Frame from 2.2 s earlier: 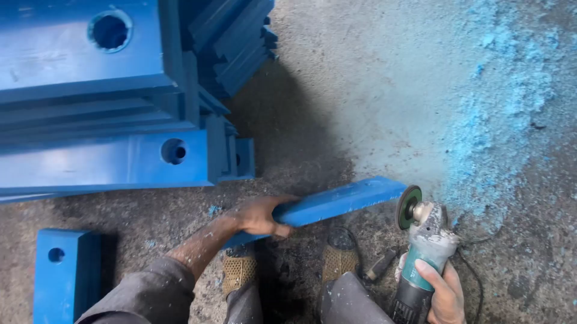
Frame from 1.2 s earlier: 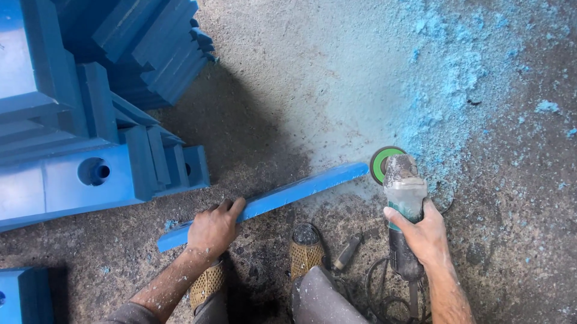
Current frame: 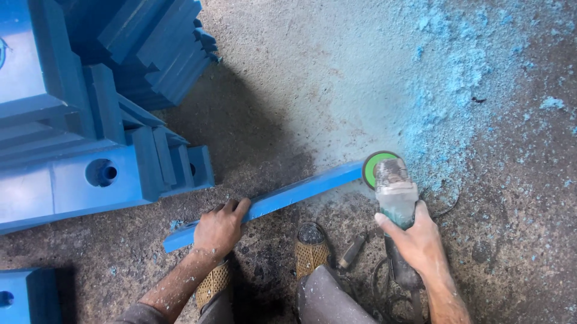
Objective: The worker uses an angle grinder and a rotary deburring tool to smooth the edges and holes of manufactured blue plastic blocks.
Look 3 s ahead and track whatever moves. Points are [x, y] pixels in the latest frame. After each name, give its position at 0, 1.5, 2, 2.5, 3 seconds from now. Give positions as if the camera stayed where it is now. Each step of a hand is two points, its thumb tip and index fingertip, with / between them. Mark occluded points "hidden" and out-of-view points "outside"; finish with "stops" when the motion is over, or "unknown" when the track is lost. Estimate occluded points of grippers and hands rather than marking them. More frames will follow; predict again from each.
angle grinder with green disc: [396, 209] [404, 223] [339, 227] [364, 224] [323, 231]
long blue plastic block with two holes: [269, 203] [318, 181] [322, 183] stops
left hand: [240, 222]/[244, 202] [271, 199]/[277, 182] [221, 218]/[225, 196] [227, 217]/[230, 194] [229, 218]/[231, 197]
right hand: [378, 218]/[404, 207] [391, 247]/[398, 224] [332, 261]/[344, 219] [351, 252]/[368, 219] [319, 269]/[331, 224]

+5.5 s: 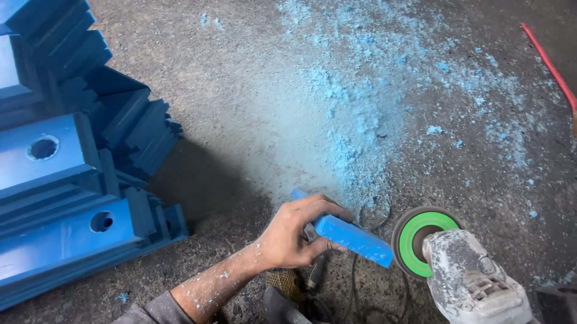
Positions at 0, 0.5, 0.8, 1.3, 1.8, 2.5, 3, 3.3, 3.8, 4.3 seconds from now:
angle grinder with green disc: hidden hidden hidden [417, 294] [420, 304] [399, 276] [396, 257] [315, 276] [244, 282] [283, 213]
long blue plastic block with two holes: [338, 229] [336, 232] [329, 233] [327, 234] [330, 234] [309, 231] [235, 231] [216, 258] [218, 247] [213, 252]
left hand: [337, 246]/[346, 217] [320, 243]/[340, 220] [320, 249]/[340, 225] [322, 246]/[338, 224] [326, 249]/[343, 225] [318, 254]/[332, 229] [192, 296]/[166, 267] outside outside outside

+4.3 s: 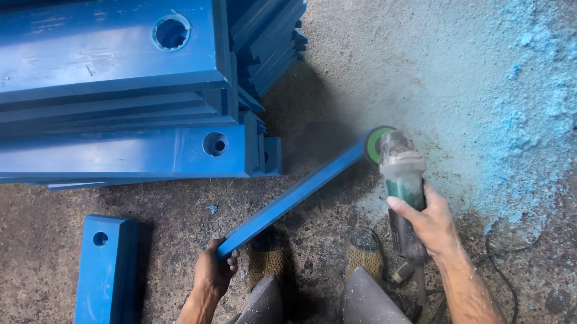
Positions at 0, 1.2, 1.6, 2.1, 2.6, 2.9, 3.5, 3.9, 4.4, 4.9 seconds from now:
angle grinder with green disc: [403, 189] [400, 226] [331, 249] [407, 199] [364, 235] [444, 163] [437, 247] [360, 230] [441, 236] [427, 259]
long blue plastic block with two holes: [298, 193] [309, 187] [368, 156] [364, 161] [367, 158] [365, 159] [344, 166] [281, 206] [283, 202] [278, 209]
left hand: [219, 241]/[230, 240] [241, 245]/[232, 227] [290, 220]/[285, 198] [290, 224]/[286, 200] [290, 222]/[285, 199] [289, 222]/[284, 199] [278, 219]/[274, 200] [214, 250]/[209, 230] [218, 240]/[209, 224] [312, 204]/[308, 185]
right hand: [386, 208]/[396, 187] [392, 243]/[400, 220] [333, 282]/[338, 239] [388, 222]/[403, 199] [365, 266]/[372, 228] [433, 180]/[441, 165] [428, 258]/[426, 233] [352, 254]/[364, 227] [423, 236]/[431, 226] [421, 257]/[415, 248]

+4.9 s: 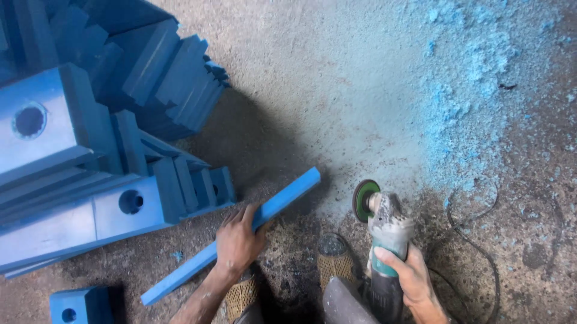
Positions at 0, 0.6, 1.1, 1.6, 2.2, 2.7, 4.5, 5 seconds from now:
angle grinder with green disc: [388, 248] [381, 261] [380, 263] [385, 263] [386, 259] [368, 271] hidden hidden
long blue plastic block with two holes: [233, 237] [226, 261] [225, 270] [226, 273] [225, 275] [221, 279] [33, 107] [33, 107]
long blue plastic block with two holes: [70, 309] [70, 309] [70, 309] [70, 309] [70, 309] [70, 309] [70, 309] outside
left hand: [266, 223]/[258, 205] [244, 274]/[233, 254] [246, 283]/[235, 262] [243, 288]/[234, 264] [235, 289]/[224, 269] [237, 290]/[228, 268] outside outside
right hand: [380, 248]/[377, 238] [389, 276]/[370, 269] [391, 283]/[373, 275] [394, 285]/[377, 275] [392, 280]/[377, 263] [388, 308]/[359, 264] unknown

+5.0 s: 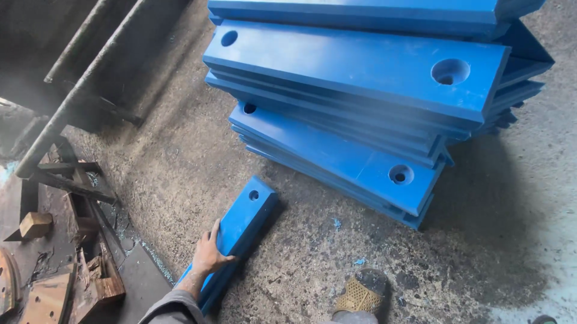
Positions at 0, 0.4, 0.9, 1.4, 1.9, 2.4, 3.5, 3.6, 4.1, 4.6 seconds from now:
long blue plastic block with two holes: [224, 241] [281, 264] [446, 297] [438, 289] [441, 288] [435, 287] [458, 300] [480, 308] outside outside
left hand: [234, 259]/[216, 219] [270, 291]/[282, 240] [422, 311]/[454, 281] [432, 289]/[450, 279] [432, 287]/[450, 279] [430, 288]/[451, 279] [368, 261]/[378, 242] [385, 266]/[396, 248] [420, 276]/[437, 262] [414, 279]/[434, 263]

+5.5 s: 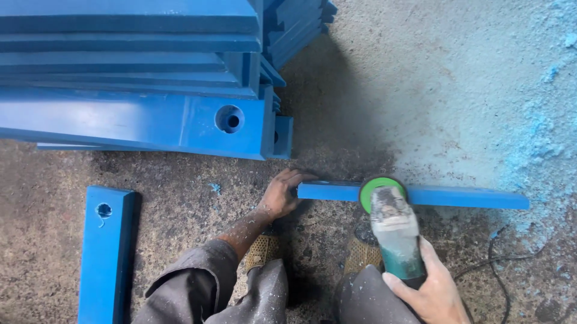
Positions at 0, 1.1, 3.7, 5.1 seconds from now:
angle grinder with green disc: [395, 234] [429, 245] hidden hidden
long blue plastic block with two holes: [413, 195] [401, 194] [475, 132] [502, 122]
left hand: [303, 196]/[313, 177] [303, 194]/[313, 175] [436, 197]/[499, 162] [469, 187]/[509, 143]
right hand: [385, 274]/[405, 232] [432, 281]/[433, 244] unknown

